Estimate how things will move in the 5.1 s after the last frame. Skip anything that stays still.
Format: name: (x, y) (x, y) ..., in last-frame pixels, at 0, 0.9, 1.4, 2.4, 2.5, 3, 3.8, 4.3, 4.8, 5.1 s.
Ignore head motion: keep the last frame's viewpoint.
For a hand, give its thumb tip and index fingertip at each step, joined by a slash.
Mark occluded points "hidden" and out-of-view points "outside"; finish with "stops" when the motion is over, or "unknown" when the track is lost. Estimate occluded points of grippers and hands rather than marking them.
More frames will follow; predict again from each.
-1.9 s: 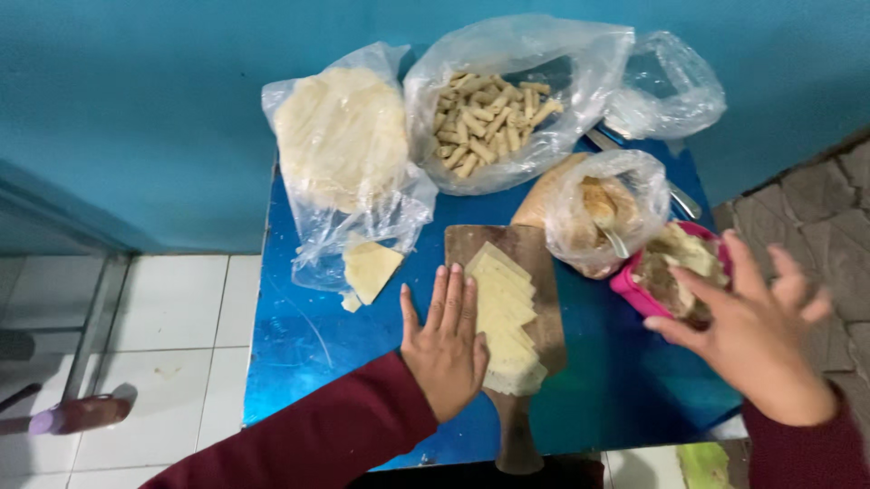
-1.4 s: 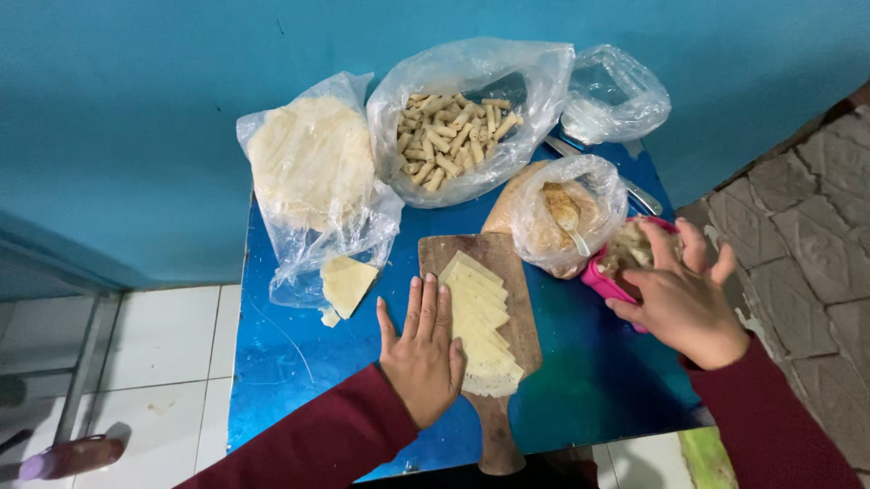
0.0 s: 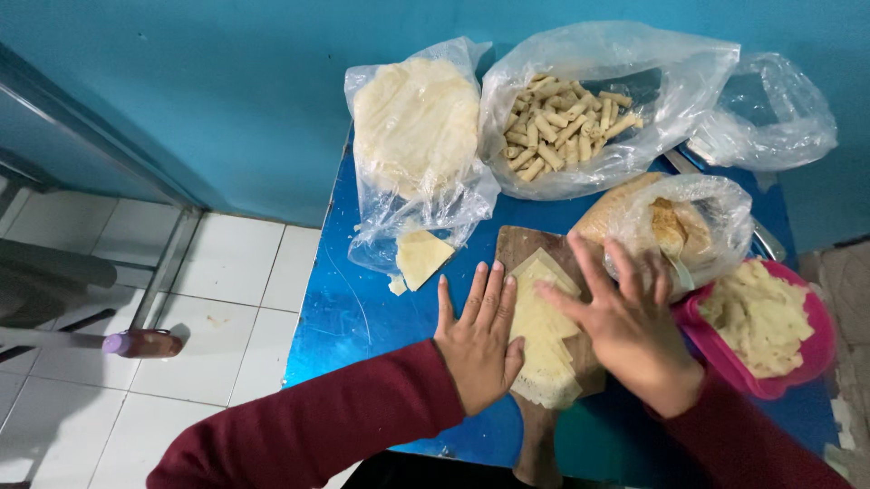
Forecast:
left hand: (522, 344)/(508, 279) (520, 339)/(508, 274) (514, 344)/(507, 277) (508, 352)/(507, 287) (510, 349)/(507, 286) (513, 355)/(508, 287) (511, 357)/(507, 288) (514, 360)/(509, 290) (514, 356)/(509, 287) (513, 353)/(508, 285)
right hand: (597, 305)/(544, 284) (613, 294)/(570, 257) (612, 404)/(561, 398) (597, 319)/(556, 279) (609, 339)/(558, 299) (572, 351)/(522, 316) (582, 287)/(536, 254) (574, 286)/(540, 252) (590, 326)/(535, 295) (601, 334)/(554, 300)

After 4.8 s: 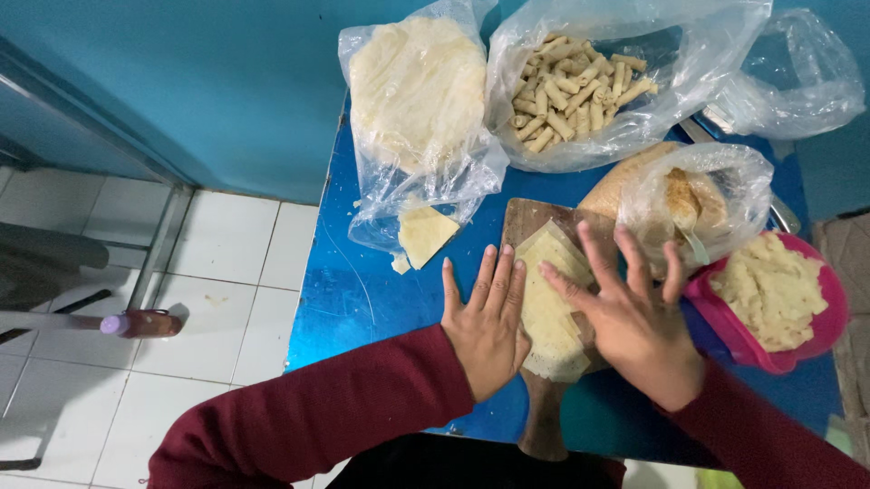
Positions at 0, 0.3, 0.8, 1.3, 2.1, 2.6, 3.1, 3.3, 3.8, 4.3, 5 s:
left hand: (521, 330)/(517, 262) (520, 327)/(516, 260) (521, 326)/(517, 258) (520, 326)/(517, 259) (512, 322)/(513, 258) (506, 314)/(506, 253) (507, 313)/(505, 250) unknown
right hand: (598, 300)/(543, 270) (610, 308)/(563, 274) (623, 274)/(574, 243) (586, 238)/(568, 226) (683, 341)/(742, 301) (767, 369)/(786, 319) (769, 385)/(772, 332) (780, 390)/(782, 335) (764, 382)/(773, 386) (835, 408)/(764, 369) (729, 404)/(740, 367)

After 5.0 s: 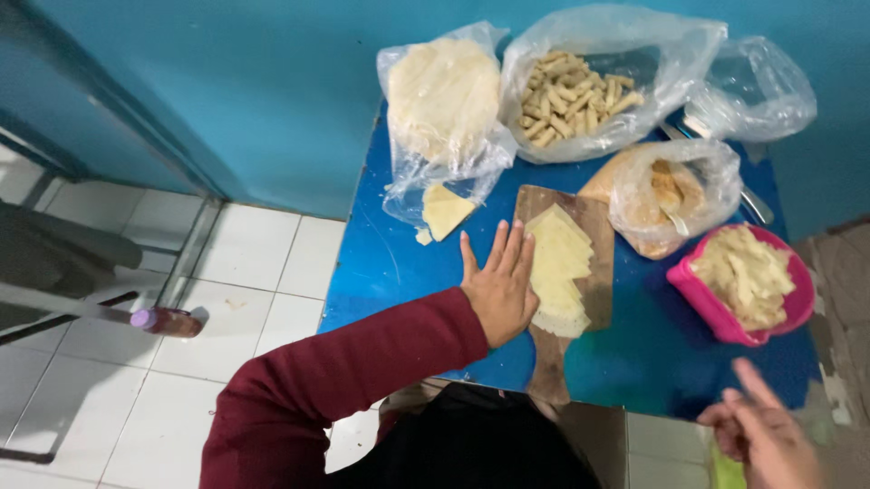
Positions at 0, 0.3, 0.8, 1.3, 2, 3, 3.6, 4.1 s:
small white plastic spoon: (674, 216) (674, 216) (687, 191) (683, 168) (690, 176) (697, 194) (705, 202) (593, 301)
left hand: (528, 292)/(525, 236) (530, 284)/(530, 237) (531, 282)/(539, 258) (533, 282)/(540, 261) (523, 302)/(520, 276) (531, 307)/(521, 297) (535, 305)/(524, 302) (536, 309)/(537, 288)
right hand: (728, 392)/(737, 361) (714, 348)/(726, 321) (701, 181)/(707, 183) (691, 108)/(702, 118) (683, 167)/(688, 157) (738, 160)/(717, 168) (765, 185)/(744, 192) (638, 299)/(618, 295)

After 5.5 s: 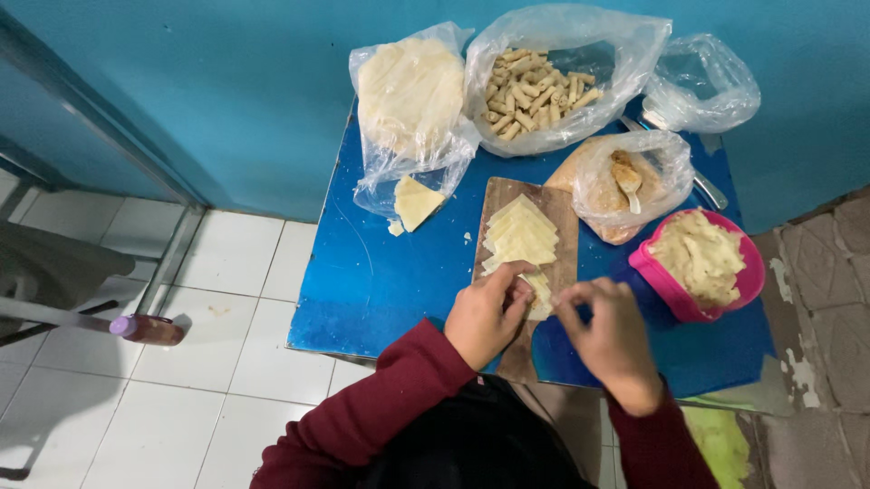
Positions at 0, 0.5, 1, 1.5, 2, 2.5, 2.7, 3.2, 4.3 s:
triangular pastry wrapper: (536, 297) (535, 297) (531, 303) (529, 291) (526, 285) (524, 285) (523, 283) (522, 275) (517, 245)
left hand: (526, 293)/(530, 267) (525, 297)/(532, 274) (518, 302)/(524, 295) (523, 298)/(515, 292) (510, 293)/(513, 290) (513, 285)/(515, 282) (513, 284)/(517, 282) (513, 278)/(513, 276) (514, 278)/(510, 252)
right hand: (558, 300)/(565, 297) (545, 300)/(561, 285) (545, 301)/(548, 282) (532, 294)/(536, 288) (534, 303)/(530, 291) (525, 289)/(532, 283) (532, 285)/(532, 281) (529, 279)/(530, 275) (535, 266)/(515, 245)

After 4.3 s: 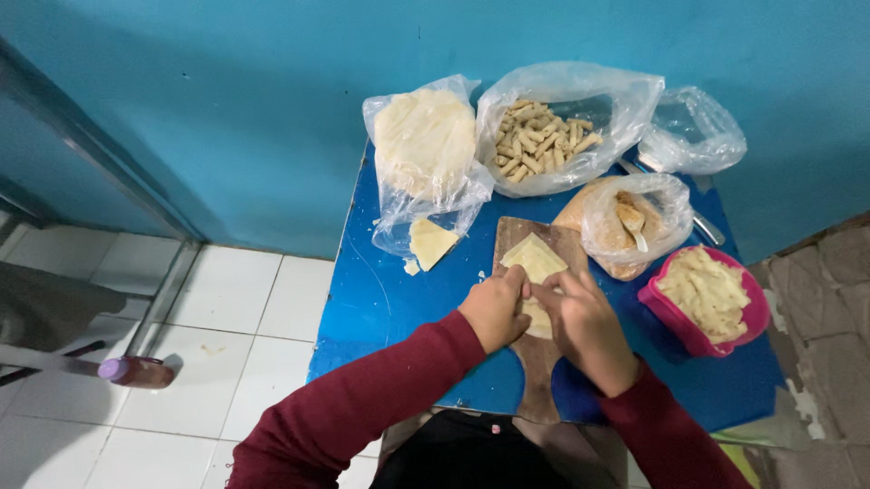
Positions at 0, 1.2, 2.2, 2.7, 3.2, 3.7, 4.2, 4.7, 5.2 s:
small white plastic spoon: (637, 231) (637, 231) (648, 215) (654, 229) (572, 317) (562, 321) (662, 225) (642, 230) (642, 230)
left hand: (525, 317)/(520, 291) (521, 318)/(516, 304) (533, 318)/(518, 308) (514, 311)/(504, 298) (508, 311)/(496, 300) (514, 307)/(505, 301) (522, 310)/(522, 295) (526, 310)/(533, 285) (526, 316)/(539, 298)
right hand: (547, 305)/(527, 285) (629, 250)/(651, 232) (656, 208)/(657, 206) (685, 240)/(680, 234) (607, 328)/(602, 318) (603, 373)/(584, 342) (677, 250)/(665, 238) (556, 330)/(569, 328) (556, 315)/(558, 301)

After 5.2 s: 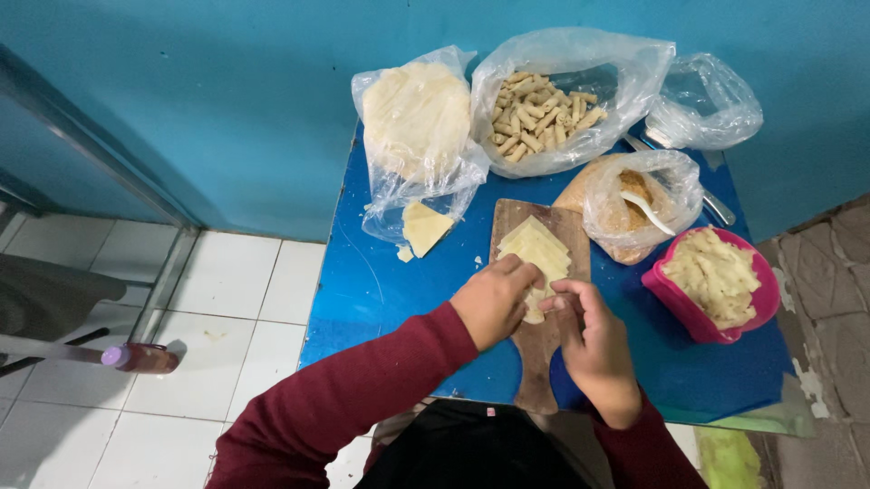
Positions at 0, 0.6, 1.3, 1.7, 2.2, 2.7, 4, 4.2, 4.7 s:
small white plastic spoon: (646, 209) (646, 209) (646, 209) (646, 209) (646, 209) (646, 209) (647, 210) (649, 198) (657, 195)
triangular pastry wrapper: (536, 306) (534, 301) (532, 296) (531, 290) (531, 282) (526, 276) hidden hidden hidden
left hand: (524, 301)/(537, 283) (529, 297)/(521, 293) (524, 292)/(522, 289) (521, 287)/(524, 284) (524, 281)/(522, 280) (522, 276)/(521, 270) (519, 280)/(516, 259) (515, 281)/(514, 260) (512, 283)/(512, 262)
right hand: (555, 300)/(557, 285) (541, 299)/(546, 300) (540, 293)/(543, 291) (542, 290)/(543, 286) (542, 284)/(542, 279) (542, 285)/(533, 274) (646, 237)/(656, 201) (654, 218)/(656, 193) (670, 169)/(661, 173)

